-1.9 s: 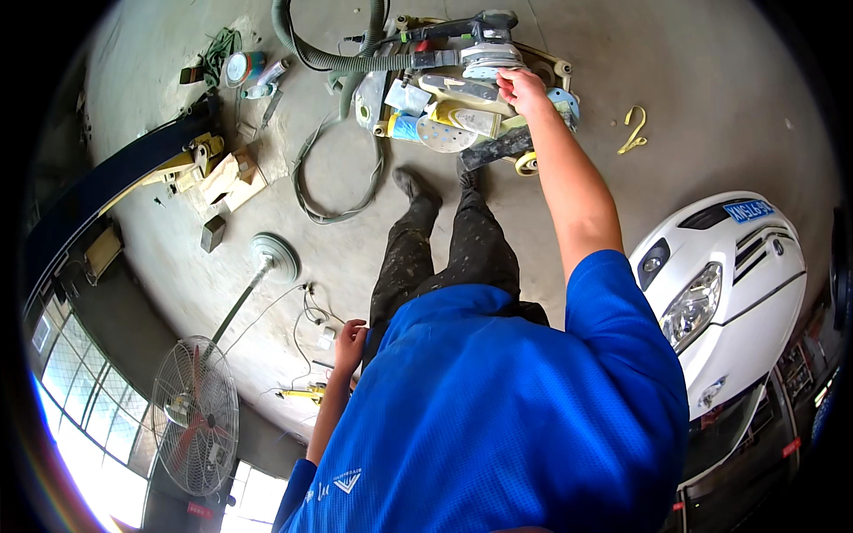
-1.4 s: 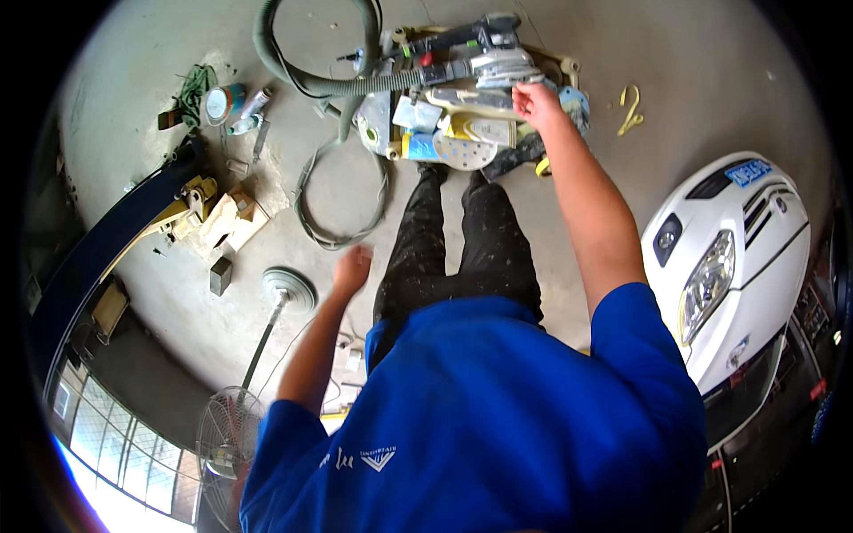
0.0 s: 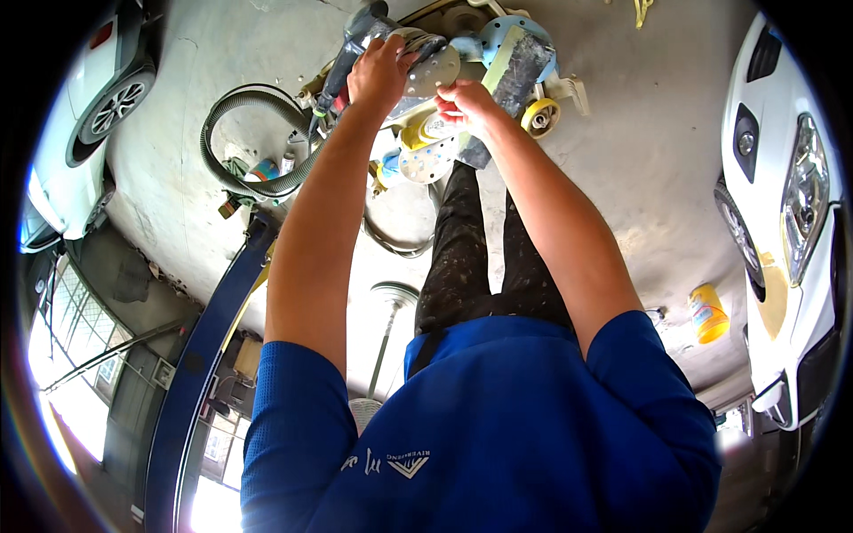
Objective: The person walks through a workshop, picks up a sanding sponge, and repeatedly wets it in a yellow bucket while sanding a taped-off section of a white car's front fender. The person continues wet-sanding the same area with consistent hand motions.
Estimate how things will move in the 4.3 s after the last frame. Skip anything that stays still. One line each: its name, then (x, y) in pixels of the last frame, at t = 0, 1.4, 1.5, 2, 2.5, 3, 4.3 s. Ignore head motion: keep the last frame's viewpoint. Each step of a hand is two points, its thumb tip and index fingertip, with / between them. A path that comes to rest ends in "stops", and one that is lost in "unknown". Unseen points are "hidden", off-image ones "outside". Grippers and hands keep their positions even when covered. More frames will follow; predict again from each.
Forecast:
perforated round sanding disc: (431, 72) (586, 307) (577, 316) (565, 325) (667, 338) (712, 362) (723, 327)
orbital power sander: (386, 47) (437, 124) (437, 124) hidden hidden hidden hidden
left hand: (415, 55)/(401, 51) (456, 216)/(455, 178) (492, 196)/(484, 165) (676, 217)/(676, 200) (745, 291)/(748, 286) (763, 369)/(768, 368) (728, 331)/(728, 324)
right hand: (437, 88)/(436, 92) (576, 329)/(573, 324) (568, 330)/(565, 325) (562, 329)/(559, 326) (658, 345)/(656, 342) (704, 367)/(703, 366) (702, 311)/(701, 309)

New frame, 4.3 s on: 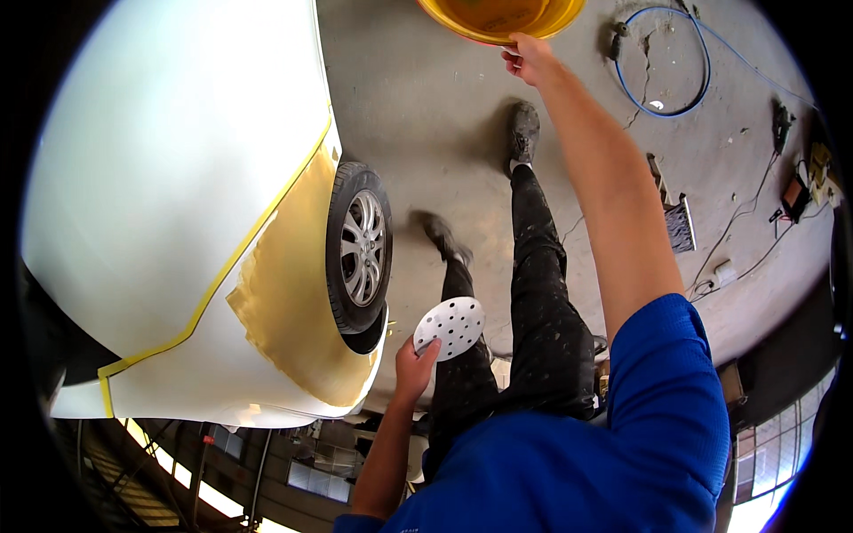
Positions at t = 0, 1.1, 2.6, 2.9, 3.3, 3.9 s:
perforated round sanding disc: (448, 328) (456, 245) (487, 204) (488, 230) (513, 236) (502, 255)
rectangular sanding block: (618, 116) (618, 116) (531, 290) (546, 335) (508, 358) hidden
yellow bucket: (501, 11) (497, 189) stops
left hand: (437, 341)/(434, 333) (445, 256)/(444, 247) (508, 227)/(507, 212) (509, 251)/(507, 232) (521, 281)/(494, 250) (130, 364)/(111, 364)
right hand: (510, 34)/(509, 38) (494, 226)/(497, 211) (531, 214)/(529, 199) (555, 225)/(539, 211) (501, 253)/(520, 223) (531, 245)/(499, 232)

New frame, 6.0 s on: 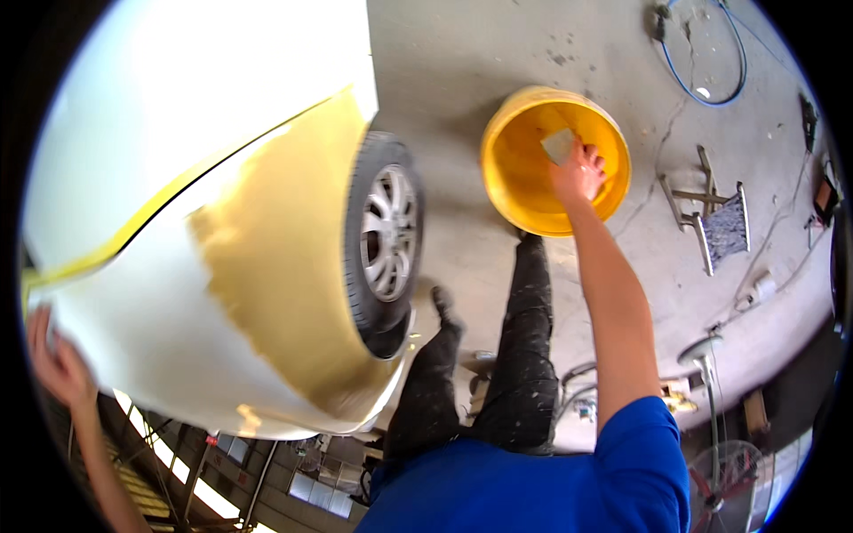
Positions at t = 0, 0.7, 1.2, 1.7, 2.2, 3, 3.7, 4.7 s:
perforated round sanding disc: (561, 147) (254, 194) (279, 166) (224, 222) (213, 226) (230, 203) (208, 241) (221, 242)
rectangular sanding block: (561, 147) (260, 190) (286, 163) (227, 206) (219, 215) (230, 184) (213, 226) (222, 224)
left hand: (54, 336)/(43, 311) (54, 317)/(55, 305) (56, 310)/(57, 301) (55, 315)/(56, 306) (55, 312)/(57, 300) (55, 310)/(57, 302) (54, 314)/(57, 306) (53, 318)/(56, 311)
right hand: (552, 163)/(579, 136) (243, 216)/(284, 164) (266, 178)/(302, 141) (217, 237)/(247, 174) (212, 249)/(236, 186) (239, 220)/(237, 161) (205, 269)/(233, 200) (216, 262)/(242, 196)

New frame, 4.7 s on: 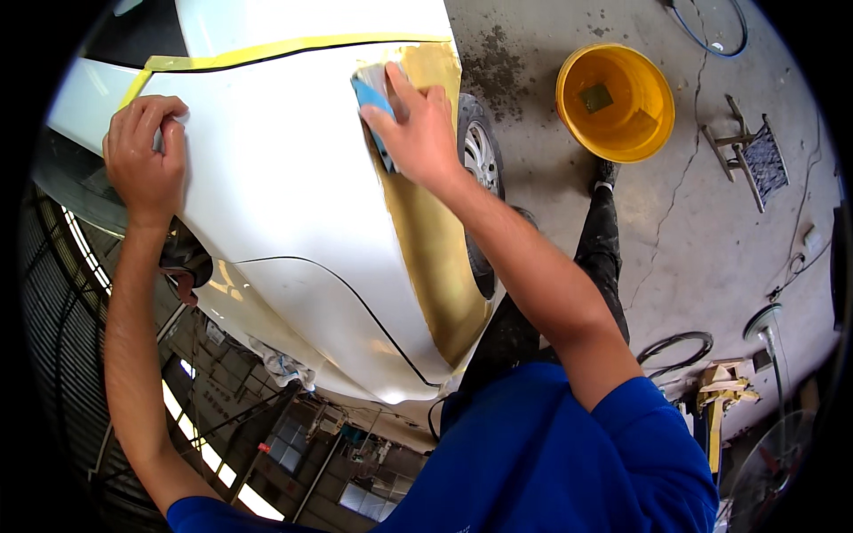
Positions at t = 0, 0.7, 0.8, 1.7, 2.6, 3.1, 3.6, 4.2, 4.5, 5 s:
perforated round sanding disc: (373, 104) (374, 73) (369, 81) (393, 83) (388, 66) (368, 64) (371, 96) (388, 98) (379, 151) (384, 103)
rectangular sanding block: (378, 88) (382, 61) (377, 66) (400, 73) (397, 57) (378, 53) (381, 82) (393, 85) (387, 134) (394, 88)
right hand: (368, 116)/(398, 73) (367, 91)/(398, 53) (363, 99)/(393, 60) (388, 97)/(415, 63) (382, 83)/(410, 48) (366, 81)/(396, 40) (369, 110)/(394, 67) (383, 116)/(409, 74) (378, 170)/(401, 119) (383, 128)/(405, 82)

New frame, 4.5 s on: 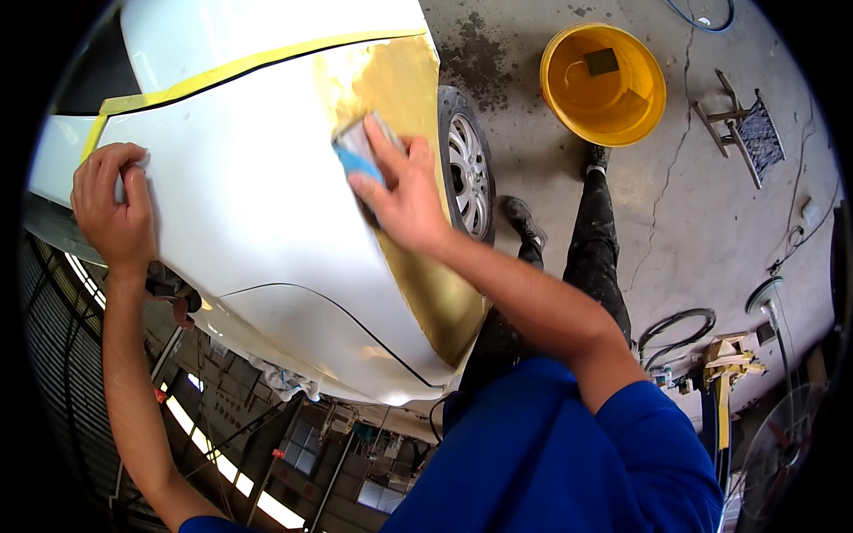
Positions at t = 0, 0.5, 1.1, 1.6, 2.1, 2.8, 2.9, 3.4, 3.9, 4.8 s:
perforated round sanding disc: (356, 161) (357, 110) (357, 92) (355, 166) (361, 144) (357, 114) (375, 67) (363, 164) (380, 203) (535, 72)
rectangular sanding block: (363, 143) (365, 93) (365, 75) (365, 146) (366, 131) (364, 99) (381, 55) (372, 145) (387, 183) (539, 64)
left hand: (125, 165)/(132, 154) (129, 160)/(136, 149) (129, 159)/(138, 146) (127, 162)/(134, 151) (126, 163)/(132, 152) (123, 167)/(130, 156) (126, 160)/(134, 149) (126, 167)/(132, 154) (121, 171)/(127, 157) (126, 222)/(130, 204)
right hand: (356, 182)/(376, 125) (358, 137)/(377, 85) (362, 113)/(375, 61) (355, 178)/(370, 121) (359, 166)/(378, 117) (359, 128)/(376, 84) (371, 96)/(391, 56) (367, 172)/(375, 122) (384, 206)/(388, 153) (518, 72)/(531, 54)

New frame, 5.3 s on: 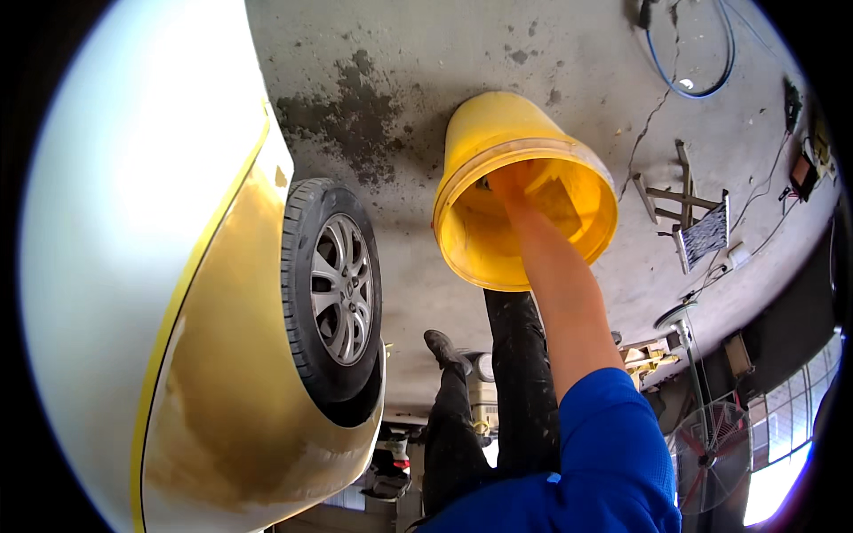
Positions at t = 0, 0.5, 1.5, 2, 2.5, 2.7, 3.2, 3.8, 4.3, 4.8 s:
perforated round sanding disc: (474, 205) (519, 184) (226, 336) (207, 405) (241, 286) (236, 405) (208, 316) (249, 386) (239, 295) (232, 349)
rectangular sanding block: (478, 198) (519, 184) (224, 323) (201, 390) (248, 277) (233, 387) (211, 300) (252, 373) (246, 284) (235, 332)
right hand: (490, 152)/(517, 128) (510, 204)/(531, 162) (232, 366)/(236, 312) (216, 414)/(206, 368) (234, 320)/(252, 263) (243, 403)/(244, 357) (216, 356)/(227, 298) (257, 397)/(261, 351) (242, 336)/(256, 284) (243, 356)/(241, 311)

